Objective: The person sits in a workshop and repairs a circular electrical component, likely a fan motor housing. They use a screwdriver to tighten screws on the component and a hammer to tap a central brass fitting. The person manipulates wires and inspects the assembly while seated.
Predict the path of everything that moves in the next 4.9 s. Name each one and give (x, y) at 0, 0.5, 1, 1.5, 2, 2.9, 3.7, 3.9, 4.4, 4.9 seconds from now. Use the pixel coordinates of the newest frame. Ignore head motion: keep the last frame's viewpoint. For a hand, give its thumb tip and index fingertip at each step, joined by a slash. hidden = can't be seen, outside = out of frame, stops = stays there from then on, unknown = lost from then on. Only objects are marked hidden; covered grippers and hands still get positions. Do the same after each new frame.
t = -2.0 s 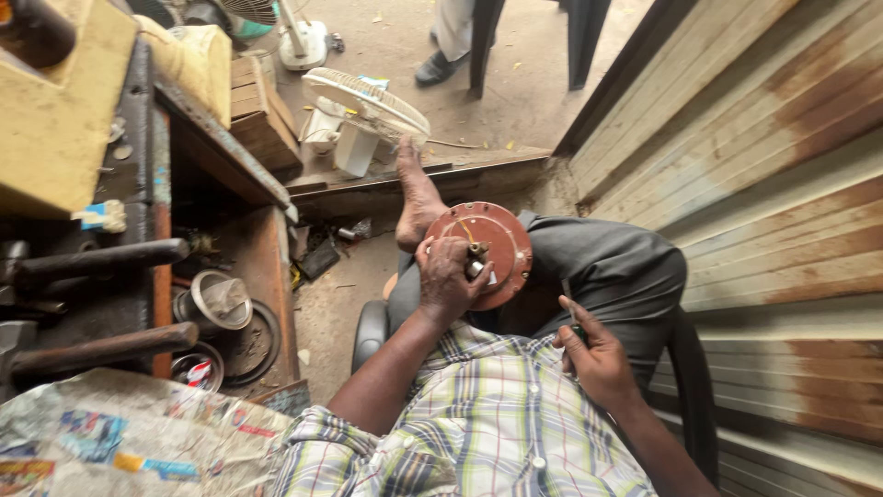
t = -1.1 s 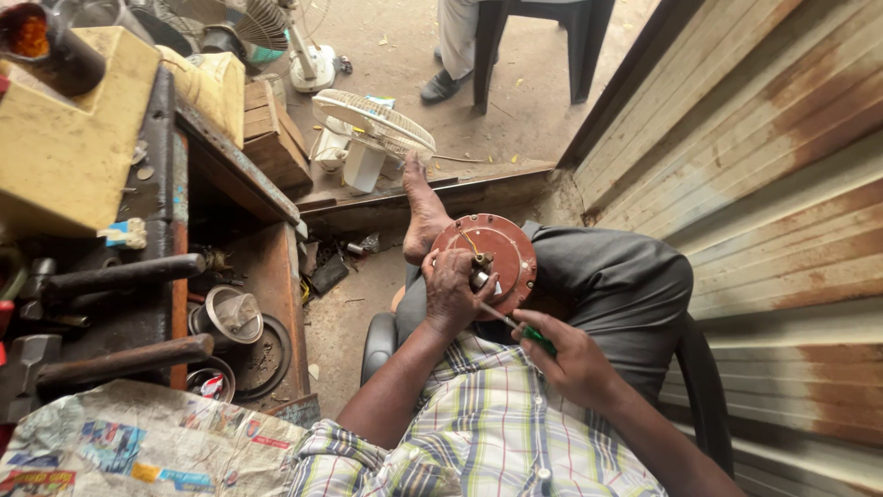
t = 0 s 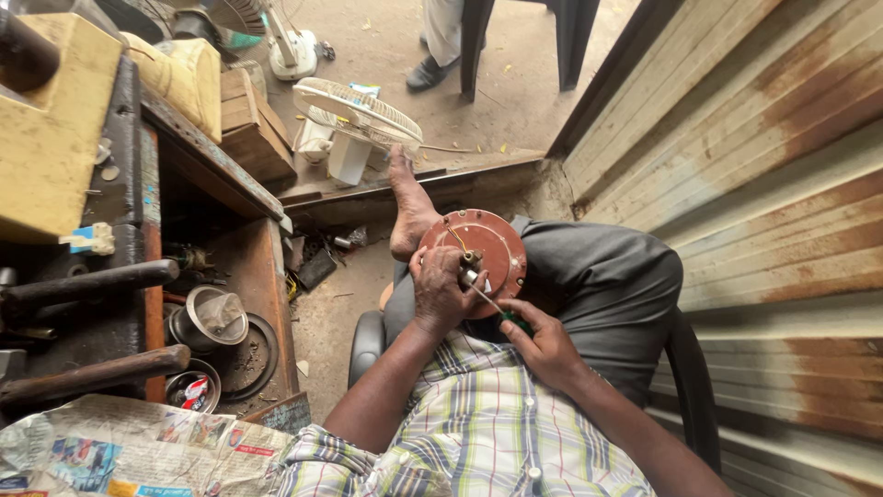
green-handled screwdriver: (505, 313) (505, 311) (516, 299) (516, 294) (507, 295) (508, 291) (501, 288) (514, 293) (509, 285) (508, 287)
right hand: (503, 326)/(498, 304) (507, 322)/(509, 308) (522, 310)/(522, 297) (519, 302)/(519, 291) (512, 303)/(512, 294) (514, 287)/(513, 284) (507, 291)/(513, 291) (517, 295)/(521, 289) (513, 292)/(523, 288) (511, 290)/(515, 300)

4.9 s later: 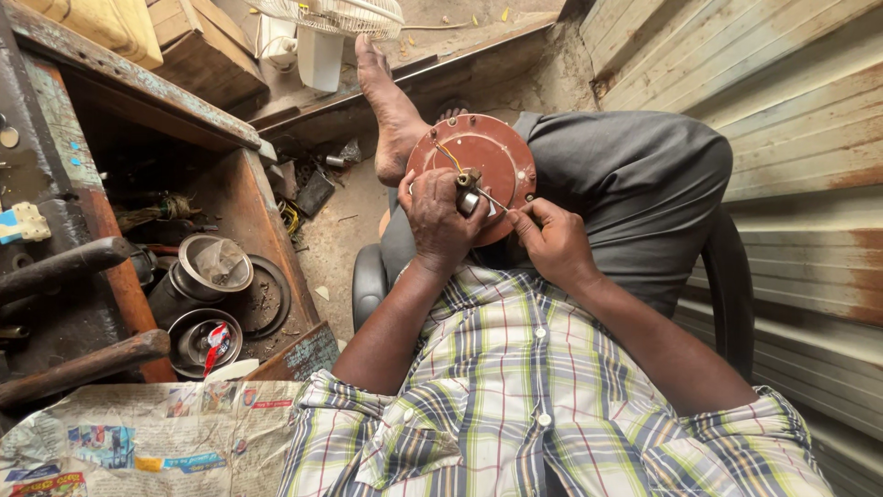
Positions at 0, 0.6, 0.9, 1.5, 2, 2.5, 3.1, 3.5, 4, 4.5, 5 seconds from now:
right hand: (511, 215)/(518, 225) (521, 220)/(534, 208) (524, 226)/(532, 215) (521, 222)/(525, 216) (520, 228)/(523, 223) (520, 224)/(526, 214) (516, 224)/(530, 204) (523, 210)/(526, 197) (528, 208)/(529, 197) (517, 226)/(525, 210) (517, 224)/(523, 214)

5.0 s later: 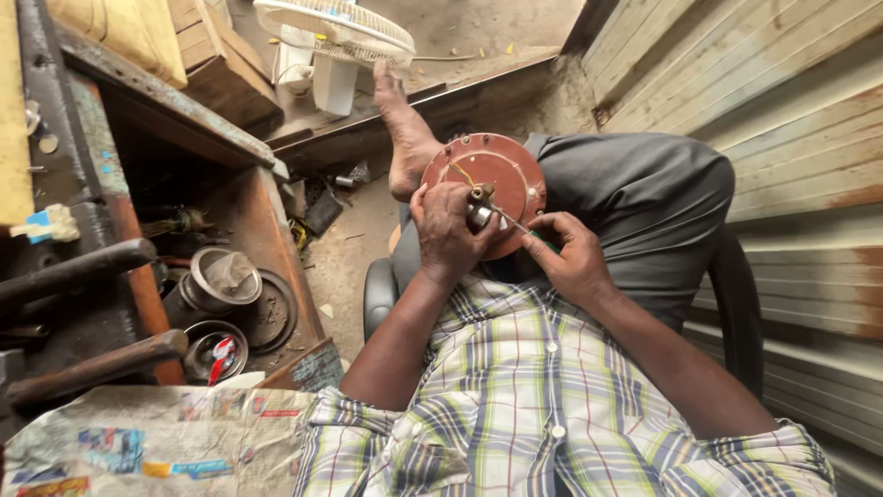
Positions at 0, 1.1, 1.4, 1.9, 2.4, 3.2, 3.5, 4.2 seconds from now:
green-handled screwdriver: (527, 231) (507, 221) (526, 226) stops
left hand: (496, 217)/(475, 193) (488, 227)/(463, 198) (489, 233)/(468, 199) (492, 230)/(472, 199) stops
right hand: (526, 240)/(532, 230) (523, 223)/(521, 212) (521, 232)/(532, 207) (521, 241)/(535, 217) (529, 236)/(533, 222) (523, 239)/(538, 217) (521, 237)/(535, 219) (524, 238)/(537, 232)

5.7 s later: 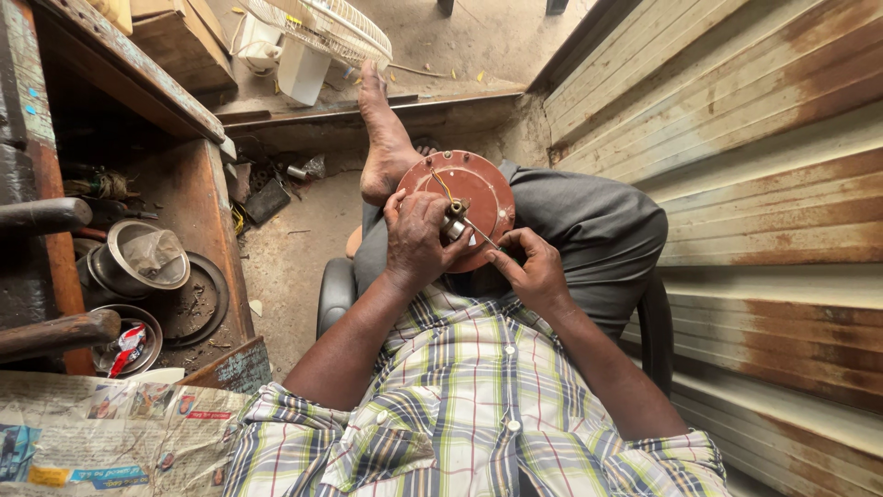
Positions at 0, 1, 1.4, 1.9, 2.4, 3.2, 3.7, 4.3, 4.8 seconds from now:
right hand: (489, 253)/(501, 246) (495, 243)/(506, 230) (489, 248)/(506, 228) (501, 231)/(501, 225) (491, 242)/(507, 227) (501, 241)/(510, 233) (493, 246)/(508, 240) stops

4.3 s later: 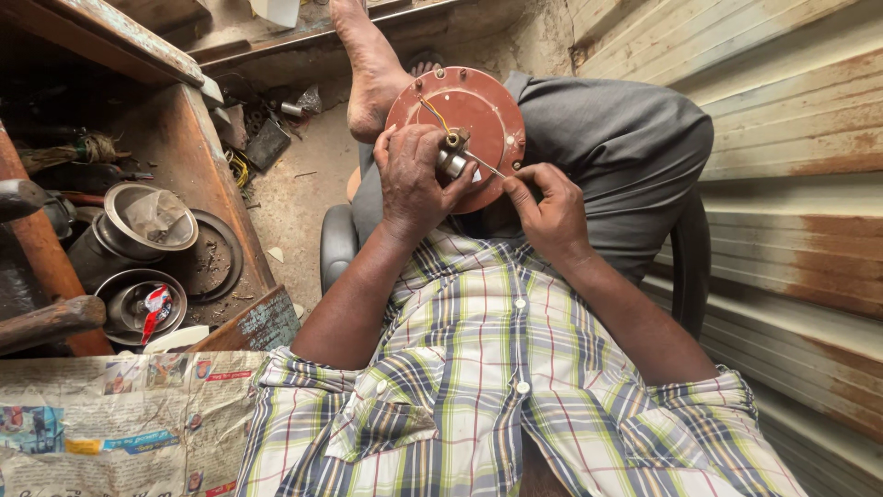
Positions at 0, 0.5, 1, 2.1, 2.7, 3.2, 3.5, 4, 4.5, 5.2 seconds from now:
right hand: (505, 180)/(516, 179) (507, 182)/(516, 179) (505, 182)/(512, 182) (502, 185)/(515, 169) (498, 190)/(518, 180) (498, 192)/(521, 178) (501, 183)/(515, 175) (499, 191)/(514, 181) (495, 187)/(501, 169) (488, 183)/(488, 170)

